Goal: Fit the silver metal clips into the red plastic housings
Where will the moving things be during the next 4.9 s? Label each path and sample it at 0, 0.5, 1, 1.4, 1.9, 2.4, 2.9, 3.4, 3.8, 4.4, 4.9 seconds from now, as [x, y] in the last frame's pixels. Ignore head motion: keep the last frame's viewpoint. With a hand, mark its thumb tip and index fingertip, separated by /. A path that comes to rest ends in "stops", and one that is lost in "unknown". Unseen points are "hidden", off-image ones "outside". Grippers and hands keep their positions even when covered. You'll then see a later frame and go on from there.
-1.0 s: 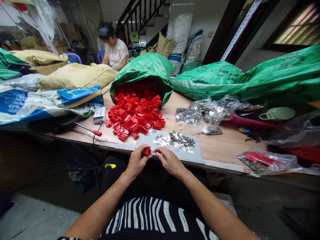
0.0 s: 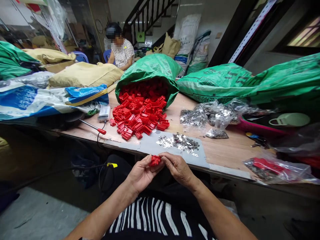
red plastic housing: [155, 161] [151, 155] [152, 157] [147, 155] [150, 159] [152, 163] hidden hidden hidden hidden hidden
red plastic housing: hidden hidden hidden hidden hidden hidden hidden [150, 137] [155, 158] stops
silver metal clip: hidden hidden hidden hidden hidden hidden hidden hidden hidden [181, 149] [169, 152]
left hand: [152, 155]/[155, 156] [148, 153]/[146, 156] [150, 155]/[146, 159] [154, 158]/[147, 156] [157, 165]/[154, 153] [156, 168]/[156, 158] [152, 170]/[155, 161] [149, 161]/[148, 151] [153, 164]/[155, 157] [152, 158]/[150, 151] [156, 162]/[150, 151]
right hand: [162, 158]/[156, 158] [158, 157]/[157, 164] [157, 158]/[158, 165] [161, 158]/[160, 163] [162, 158]/[161, 161] [161, 158]/[162, 161] [154, 139]/[149, 133] [155, 140]/[153, 140] [158, 162]/[157, 162] [183, 150]/[182, 150] [172, 152]/[172, 153]

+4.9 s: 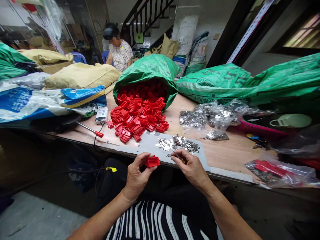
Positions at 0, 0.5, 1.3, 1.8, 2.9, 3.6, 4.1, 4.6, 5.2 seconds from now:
red plastic housing: [153, 162] [154, 164] [156, 168] [158, 173] [151, 164] [152, 158] [153, 158] [150, 154] [151, 153]
small yellow-handled pick tool: hidden hidden [167, 162] [169, 168] hidden [165, 157] [165, 163] [164, 157] [158, 157]
silver metal clip: [169, 155] [160, 162] hidden hidden hidden hidden hidden hidden hidden
silver metal clip: hidden hidden hidden hidden [163, 145] [159, 157] [158, 162] hidden hidden
left hand: [155, 166]/[149, 155] [155, 168]/[156, 157] [157, 171]/[158, 162] [161, 179]/[159, 168] [154, 168]/[148, 158] [152, 158]/[151, 148] [156, 161]/[156, 150] [156, 159]/[154, 149] [155, 158]/[157, 149]
right hand: [172, 156]/[172, 157] [163, 164]/[157, 164] [160, 164]/[164, 164] [164, 173]/[165, 169] [165, 147]/[165, 149] [159, 157]/[159, 159] [159, 168]/[158, 166] [165, 158]/[159, 152] [161, 158]/[157, 157]

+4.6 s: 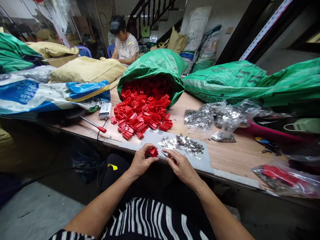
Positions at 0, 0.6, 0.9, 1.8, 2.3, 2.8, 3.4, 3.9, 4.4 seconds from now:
red plastic housing: [153, 152] [154, 151] [154, 151] [152, 155] [155, 161] [156, 161] [156, 162] [153, 166] hidden
small yellow-handled pick tool: [167, 156] [160, 156] [160, 156] hidden hidden hidden hidden hidden hidden
left hand: [159, 158]/[157, 148] [158, 157]/[159, 147] [158, 156]/[159, 148] [154, 152]/[152, 152] [152, 153]/[156, 155] [152, 154]/[156, 156] [153, 155]/[156, 157] [152, 158]/[153, 160] [151, 164]/[147, 162]
right hand: [167, 157]/[162, 151] [164, 157]/[159, 156] [163, 158]/[159, 156] [169, 161]/[164, 151] [162, 164]/[156, 156] [162, 164]/[156, 157] [161, 164]/[156, 157] [166, 156]/[161, 150] [169, 131]/[168, 126]

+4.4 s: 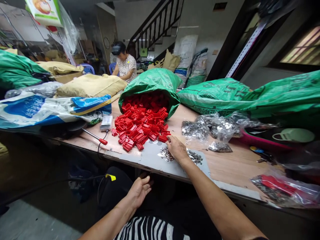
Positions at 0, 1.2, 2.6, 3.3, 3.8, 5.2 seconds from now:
red plastic housing: [163, 139] [160, 180] stops
silver metal clip: hidden [203, 170] [165, 176] hidden hidden hidden
left hand: [151, 177]/[147, 175] [164, 185]/[159, 174] [163, 184]/[163, 174] [163, 183]/[163, 174] [161, 181]/[161, 172] [162, 183]/[160, 173]
right hand: [167, 142]/[166, 137] [205, 173]/[203, 171] [168, 179]/[164, 177] [167, 177]/[166, 180] [169, 175]/[170, 179] [169, 178]/[170, 182]

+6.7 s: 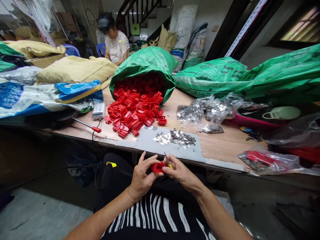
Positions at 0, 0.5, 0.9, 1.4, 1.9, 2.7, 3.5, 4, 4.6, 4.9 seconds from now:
red plastic housing: [159, 167] [158, 169] [150, 157] [148, 154] [147, 153] [151, 153] [153, 154] [154, 154] [155, 156] [148, 148]
small yellow-handled pick tool: [169, 164] [168, 164] hidden hidden hidden [164, 155] [167, 157] [166, 159] [167, 155] [164, 151]
silver metal clip: hidden hidden hidden [162, 140] [165, 139] [155, 153] [159, 155] hidden hidden hidden
left hand: [163, 173]/[161, 164] [162, 175]/[161, 165] [152, 160]/[149, 149] [149, 157]/[146, 145] [149, 154]/[144, 147] [150, 152]/[150, 144] [152, 153]/[152, 144] [156, 157]/[155, 146] [160, 162]/[156, 151] [153, 153]/[150, 143]
right hand: [162, 167]/[165, 165] [163, 169]/[165, 166] [165, 142]/[164, 143] [163, 140]/[163, 141] [166, 139]/[165, 140] [158, 155]/[156, 154] [162, 156]/[159, 156] [159, 162]/[158, 161] [158, 158]/[162, 157] [162, 151]/[158, 148]

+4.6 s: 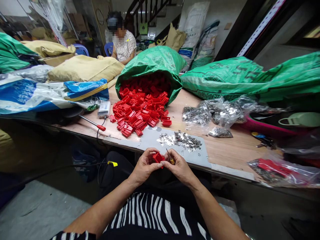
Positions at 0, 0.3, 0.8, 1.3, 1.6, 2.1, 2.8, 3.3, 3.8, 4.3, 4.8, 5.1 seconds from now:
red plastic housing: [158, 158] [152, 149] [152, 148] [153, 148] [152, 149] [152, 155] [155, 164] hidden hidden hidden hidden hidden
red plastic housing: [166, 123] [166, 123] [166, 123] [166, 123] [166, 123] [166, 123] [166, 123] [166, 123] [166, 124] [154, 159] [155, 164] [153, 164]
small yellow-handled pick tool: [170, 158] [167, 153] [160, 153] [158, 154] [159, 153] hidden hidden hidden hidden hidden hidden hidden
left hand: [163, 164]/[159, 153] [156, 154]/[154, 145] [156, 154]/[158, 144] [155, 152]/[157, 145] [156, 153]/[156, 146] [150, 150]/[148, 154] [154, 158]/[152, 163] [153, 164]/[150, 158] [157, 169]/[155, 167] [159, 166]/[158, 157] [156, 164]/[156, 161] [155, 163]/[155, 161]
right hand: [161, 160]/[166, 160] [166, 153]/[162, 150] [162, 154]/[158, 153] [161, 153]/[158, 154] [161, 153]/[157, 151] [159, 160]/[155, 149] [165, 153]/[159, 153] [176, 142]/[174, 140] [170, 125]/[168, 123] [161, 165]/[159, 166] [167, 146]/[165, 145] [164, 145]/[162, 144]

